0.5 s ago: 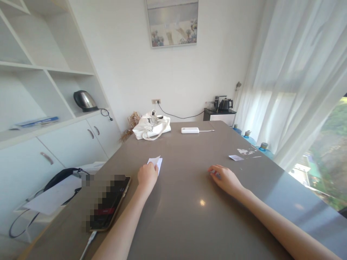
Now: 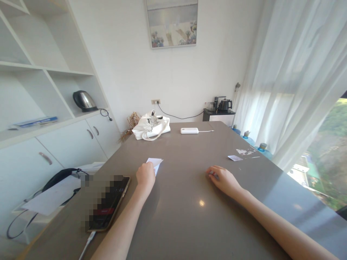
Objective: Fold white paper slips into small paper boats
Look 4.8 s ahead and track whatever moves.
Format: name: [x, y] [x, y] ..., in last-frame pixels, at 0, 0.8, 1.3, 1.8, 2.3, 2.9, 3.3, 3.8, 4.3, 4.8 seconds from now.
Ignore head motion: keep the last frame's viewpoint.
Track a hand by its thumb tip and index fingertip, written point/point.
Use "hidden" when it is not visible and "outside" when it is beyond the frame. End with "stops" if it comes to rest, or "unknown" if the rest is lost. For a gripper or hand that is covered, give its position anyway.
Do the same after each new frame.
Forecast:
white paper slip: [155, 165] [198, 182] stops
left hand: [153, 169]/[151, 170] [186, 178]/[192, 182] [197, 182]/[194, 181] [194, 177]/[191, 171] [193, 175]/[193, 179] [195, 178]/[194, 182] [195, 179]/[193, 182] [195, 178]/[193, 182] [197, 179]/[198, 184] [197, 180]/[196, 185]
right hand: [213, 175]/[208, 175] [203, 173]/[197, 170] [200, 185]/[197, 178] [200, 177]/[201, 180] [201, 176]/[202, 179] stops

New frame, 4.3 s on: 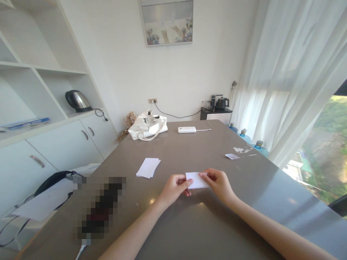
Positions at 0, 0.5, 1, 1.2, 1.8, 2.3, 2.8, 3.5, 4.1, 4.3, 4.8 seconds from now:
white paper slip: [197, 181] [195, 181] [195, 181] [196, 181] [194, 179] [192, 175] [188, 172] [194, 170] [195, 171] [194, 172] [188, 166]
left hand: [194, 180]/[195, 185] [194, 181]/[193, 186] [196, 186]/[194, 193] [196, 185]/[195, 192] [198, 185]/[195, 192] [195, 181]/[194, 188] [193, 178]/[191, 185] [194, 179]/[191, 185] [195, 179]/[194, 182] [197, 182]/[196, 184] [190, 176]/[188, 180]
right hand: [200, 174]/[201, 180] [199, 174]/[200, 181] [199, 175]/[200, 182] [200, 174]/[201, 180] [199, 173]/[198, 178] [193, 183]/[195, 186] [196, 177]/[198, 183] [198, 177]/[198, 180] [194, 180]/[193, 182] [193, 182]/[193, 186] [206, 167]/[206, 171]

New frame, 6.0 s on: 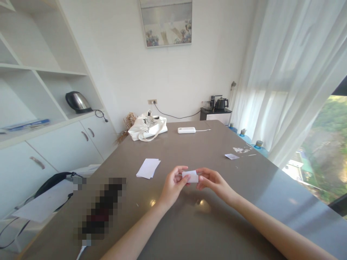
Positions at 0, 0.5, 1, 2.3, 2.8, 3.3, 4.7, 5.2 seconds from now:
white paper slip: [190, 177] [192, 180] [192, 188] [194, 189] [195, 184] [196, 185] [193, 192] [192, 188]
left hand: [191, 175]/[188, 170] [194, 180]/[194, 176] [194, 179]/[196, 179] [194, 180]/[195, 183] [192, 176]/[192, 179] [193, 177]/[192, 180] [195, 180]/[194, 185] [193, 177]/[193, 181]
right hand: [198, 179]/[194, 174] [198, 179]/[197, 176] [195, 184]/[197, 187] [197, 182]/[201, 186] [199, 177]/[203, 174] [198, 176]/[199, 183] [192, 185]/[199, 202] [192, 187]/[200, 203]

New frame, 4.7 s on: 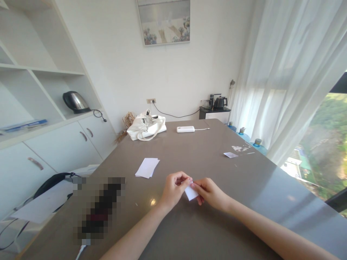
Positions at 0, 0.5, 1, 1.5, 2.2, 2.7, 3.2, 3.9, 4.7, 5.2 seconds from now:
white paper slip: [191, 191] [190, 187] [193, 184] [193, 181] [193, 181] [192, 182] [195, 184] [198, 184] [198, 188] [198, 189]
left hand: [193, 179]/[192, 185] [191, 176]/[191, 180] [189, 173]/[195, 176] [192, 178]/[195, 178] [195, 180]/[192, 174] [193, 177]/[194, 174] [190, 176]/[191, 177] [195, 181]/[192, 179] [196, 182]/[196, 187] [197, 184]/[195, 190]
right hand: [190, 184]/[198, 201] [190, 186]/[198, 202] [194, 178]/[194, 192] [195, 175]/[197, 179] [196, 177]/[192, 178] [194, 179]/[193, 178] [193, 178]/[193, 181] [196, 174]/[195, 180] [193, 178]/[193, 182] [193, 179]/[195, 184]

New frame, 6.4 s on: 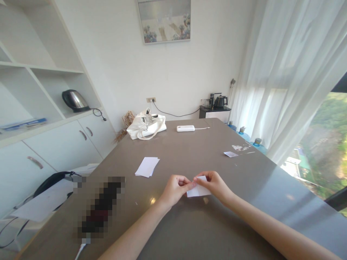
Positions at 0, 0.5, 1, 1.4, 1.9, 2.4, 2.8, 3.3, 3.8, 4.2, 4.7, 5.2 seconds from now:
white paper slip: [198, 188] [199, 186] [196, 184] [194, 185] [191, 183] [193, 182] [193, 183] [193, 185] stops
left hand: [198, 183]/[194, 190] [198, 184]/[195, 192] [196, 180]/[195, 190] [195, 178]/[195, 189] [192, 174]/[195, 185] [192, 175]/[191, 185] [193, 176]/[193, 185] [192, 175]/[193, 179] [194, 178]/[193, 181] [195, 178]/[193, 182] [193, 177]/[193, 180] [192, 176]/[191, 180]

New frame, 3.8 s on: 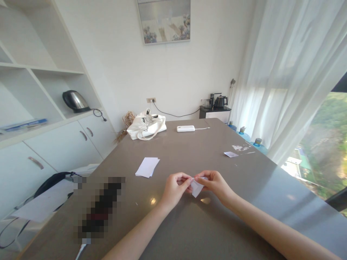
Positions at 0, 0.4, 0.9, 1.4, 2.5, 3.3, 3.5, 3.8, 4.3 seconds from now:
white paper slip: [196, 187] [196, 188] [196, 186] [196, 185] [195, 188] [193, 187] [194, 188] [195, 181] [196, 179]
right hand: [195, 177]/[195, 180] [195, 179]/[195, 181] [194, 184]/[197, 185] [194, 184]/[196, 185] [193, 188]/[194, 172] [192, 188]/[194, 175] [193, 189]/[193, 176] [195, 181]/[198, 170] [196, 179]/[199, 171]

